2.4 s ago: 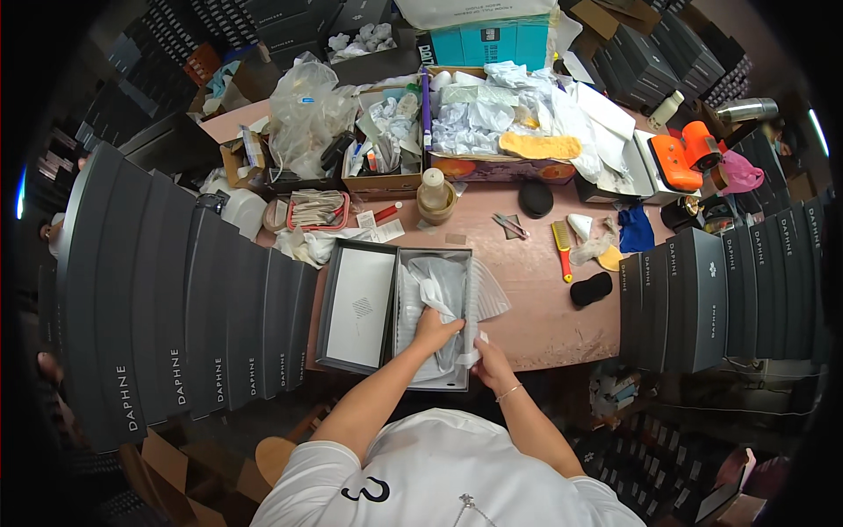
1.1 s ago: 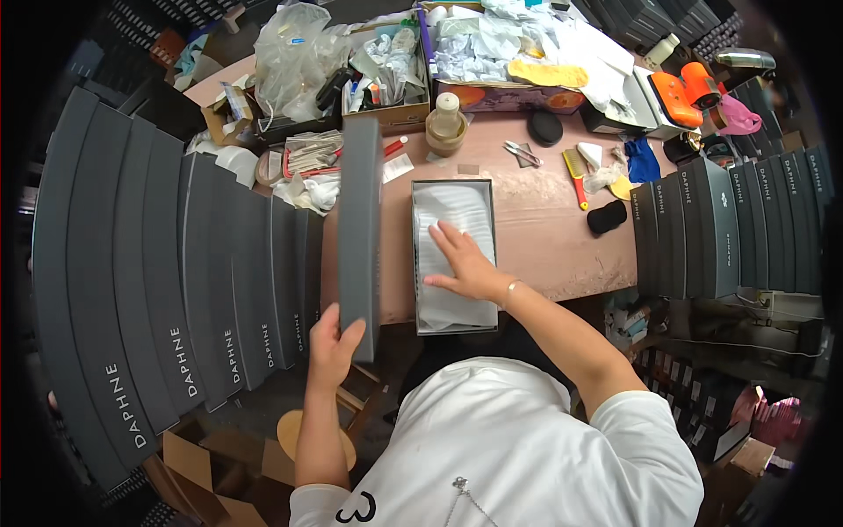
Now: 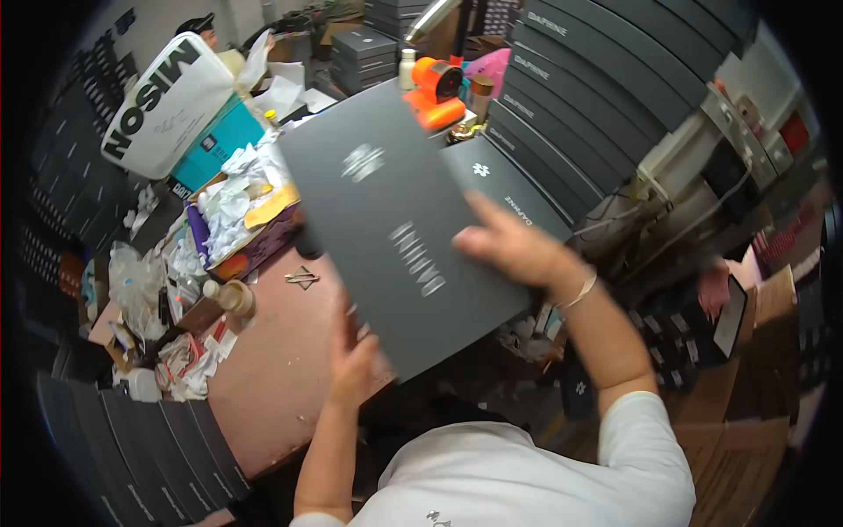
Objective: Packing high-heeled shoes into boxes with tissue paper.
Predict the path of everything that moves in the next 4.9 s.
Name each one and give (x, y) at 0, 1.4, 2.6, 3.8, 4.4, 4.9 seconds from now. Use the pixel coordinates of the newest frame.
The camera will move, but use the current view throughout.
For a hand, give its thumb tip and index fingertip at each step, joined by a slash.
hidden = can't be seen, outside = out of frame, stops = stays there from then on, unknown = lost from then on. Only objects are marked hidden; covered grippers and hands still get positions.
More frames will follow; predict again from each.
dark gray shoebox base: (408, 240) (436, 208) stops
dark gray DAPHNE box lid: (402, 231) (445, 186) stops
dark gray shoebox base: hidden (239, 415) (309, 379) stops
dark gray DAPHNE box lid: hidden (213, 423) (242, 444) (233, 430) stops
white ribbed foam sheet: hidden hidden (308, 380) (281, 390) (270, 407) (264, 411)
black pointed high-heeled shoe: hidden hidden hidden (301, 368) (298, 380) (320, 390)
translucent white shoe bag: hidden hidden hidden (301, 368) (301, 384) (323, 391)
left hand: (371, 336)/(353, 290) (249, 484)/(217, 455) (272, 425)/(251, 414) (339, 404)/(331, 390) (274, 418)/(278, 408) (286, 384)/(306, 370)
right hand: (457, 248)/(457, 203) (289, 443)/(281, 417) unknown

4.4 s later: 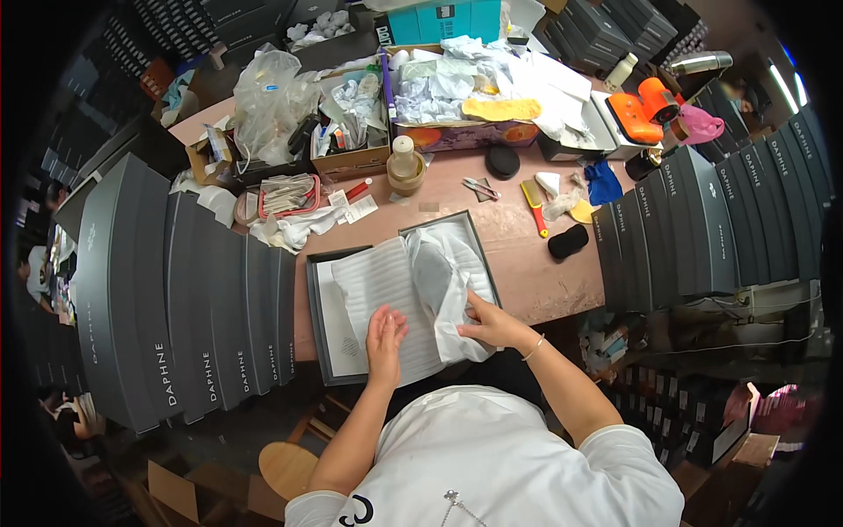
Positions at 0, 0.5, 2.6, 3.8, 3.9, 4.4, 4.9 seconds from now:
dark gray shoebox base: (452, 290) (452, 290) (466, 291) (438, 278) stops
white ribbed foam sheet: (382, 300) (373, 303) (435, 299) (443, 265) stops
black pointed high-heeled shoe: hidden hidden (478, 280) (429, 272) (433, 292) (394, 271) (450, 262)
translucent white shoe bag: hidden hidden (479, 275) (424, 270) (433, 297) (368, 244) (359, 229)
black pointed high-heeled shoe: (444, 287) (464, 308) (528, 238) stops
translucent white shoe bag: (444, 292) (467, 310) (528, 238) stops
left hand: (390, 316)/(391, 305) (421, 285)/(444, 279) (421, 301)/(408, 275) (423, 287)/(444, 280) (421, 300)/(435, 282) (353, 269)/(376, 258) (260, 238)/(275, 215)
right hand: (458, 327)/(451, 292) (468, 329)/(475, 290) (502, 306)/(499, 276) (461, 267)/(456, 259) (453, 268)/(448, 270) (424, 323)/(433, 286) (486, 292)/(494, 259)

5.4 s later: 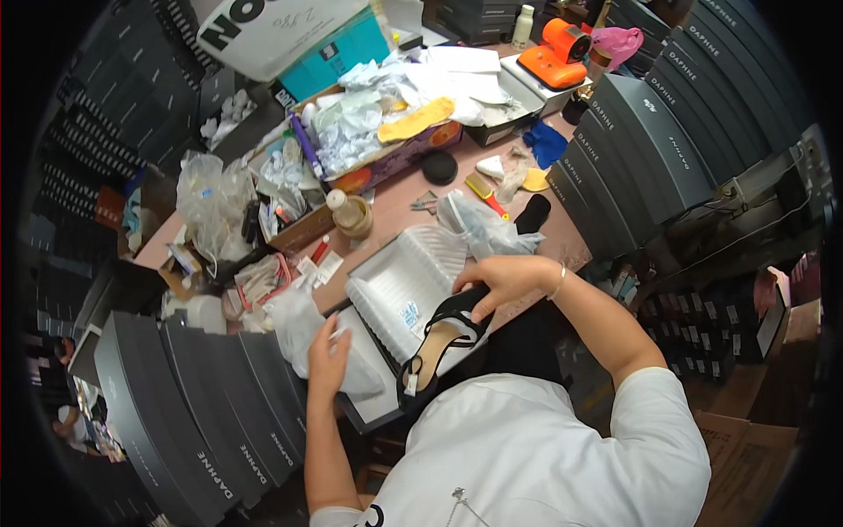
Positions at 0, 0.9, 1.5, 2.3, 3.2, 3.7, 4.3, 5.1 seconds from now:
black pointed high-heeled shoe: (443, 340) (406, 366) (389, 364) (393, 391) (415, 390) (425, 368) (406, 366) (392, 370)
crumpled tissue paper wad: hidden (411, 353) (393, 296) stops
white toe-shaped insert: hidden hidden (401, 352) (423, 303) (423, 303) (420, 303) (399, 352) (382, 361)
small white tissue wad: hidden hidden (420, 364) (403, 279) stops
left hand: (343, 335)/(337, 323) (367, 362)/(406, 351) (356, 365)/(390, 350) (340, 349)/(348, 348) (365, 344)/(367, 337) (389, 359)/(422, 346) (392, 362)/(396, 355) (384, 366)/(396, 359)
right hand: (472, 319)/(456, 290) (427, 348)/(432, 343) (416, 359)/(408, 350) (345, 399)/(381, 399) (392, 371)/(395, 363) (425, 298)/(409, 283) (424, 374)/(404, 361) (403, 291)/(404, 282)

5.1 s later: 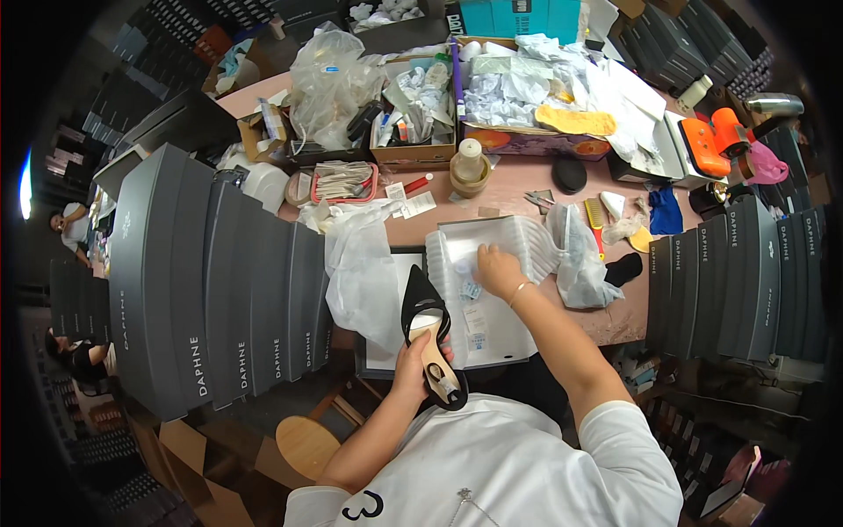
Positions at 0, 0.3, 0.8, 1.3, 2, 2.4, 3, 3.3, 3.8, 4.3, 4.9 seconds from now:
black pointed high-heeled shoe: (429, 337) (424, 331) (438, 357) (436, 362) (423, 327) (447, 331) (452, 337) (449, 349) (446, 357) stops
crumpled tissue paper wad: (465, 266) (465, 266) (465, 266) (465, 266) (467, 266) (443, 307) (445, 312) (442, 324) (441, 329) (442, 334) (436, 334)
white toe-shaped insert: (424, 323) (421, 312) hidden hidden (420, 304) hidden hidden hidden hidden hidden hidden
small white tissue wad: (482, 258) (461, 276) hidden hidden hidden hidden hidden hidden hidden hidden hidden
left hand: (425, 330)/(438, 328) (408, 314)/(432, 321) (415, 334)/(437, 329) (415, 330)/(440, 337) (410, 314)/(427, 317) (430, 310)/(450, 318) (434, 319)/(455, 324) (435, 332)/(449, 334) (441, 345)/(450, 342) (448, 355)/(451, 346) (446, 356)/(446, 344)
right hand: (477, 268)/(483, 260) (472, 286)/(468, 277) (420, 341)/(405, 307) (418, 331)/(399, 292) (464, 281)/(471, 263) (449, 319)/(456, 301) (450, 318)/(466, 266) (448, 325)/(464, 276) (453, 330)/(453, 297) (451, 326)/(468, 312) (448, 325)/(452, 320)

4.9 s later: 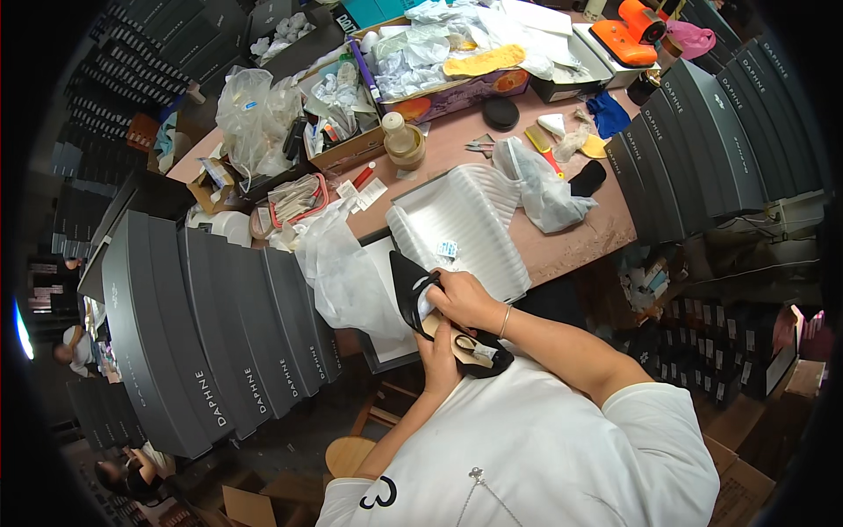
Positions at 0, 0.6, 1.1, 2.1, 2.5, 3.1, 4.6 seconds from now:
black pointed high-heeled shoe: (439, 320) (435, 312) (376, 265) stops
black pointed high-heeled shoe: (543, 188) (543, 188) (533, 190) (440, 303) (501, 188) (459, 288) (422, 298)
translucent white shoe bag: (543, 188) (543, 188) (533, 190) (414, 325) (361, 229) (438, 221) (438, 221)
crumpled tissue paper wad: hidden hidden hidden hidden (520, 199) (468, 270) (448, 235)
left hand: (443, 318)/(440, 309) (440, 316)/(446, 314) (456, 274)/(444, 252) (357, 284)/(385, 282) (276, 316)/(308, 265) (437, 256)/(484, 279) (390, 286)/(427, 278)
right hand: (433, 288)/(437, 284) (425, 297)/(416, 252) (541, 214)/(548, 203) (482, 302)/(467, 263) (538, 214)/(534, 212) (487, 248)/(481, 220) (424, 292)/(419, 286)

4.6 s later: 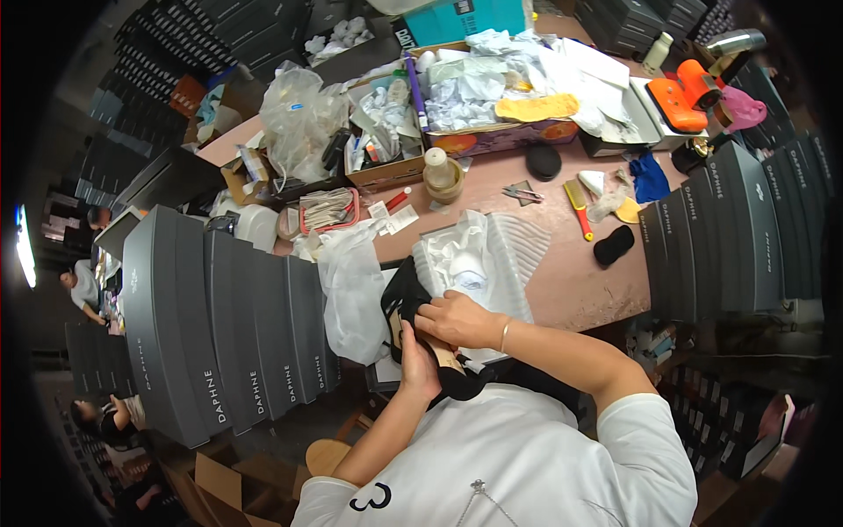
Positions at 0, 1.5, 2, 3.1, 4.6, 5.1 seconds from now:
black pointed high-heeled shoe: (432, 336) (434, 373) (439, 363) (433, 363) (435, 349) (469, 328)
crumpled tissue paper wad: (468, 279) (468, 279) (468, 279) (468, 279) (444, 329) (465, 301)
white toe-shaped insert: (465, 263) (461, 267) (429, 345) (430, 352) (423, 315) (456, 316)
left hand: (403, 319)/(440, 317) (391, 314)/(434, 304) (425, 351)/(438, 341) (442, 359)/(435, 339) (407, 321)/(441, 319) (440, 327)/(454, 317)
right hand: (435, 331)/(432, 325) (485, 276)/(476, 265) (445, 352)/(451, 345) (438, 341)/(438, 311) (458, 328)/(456, 307) (461, 304)/(469, 266)

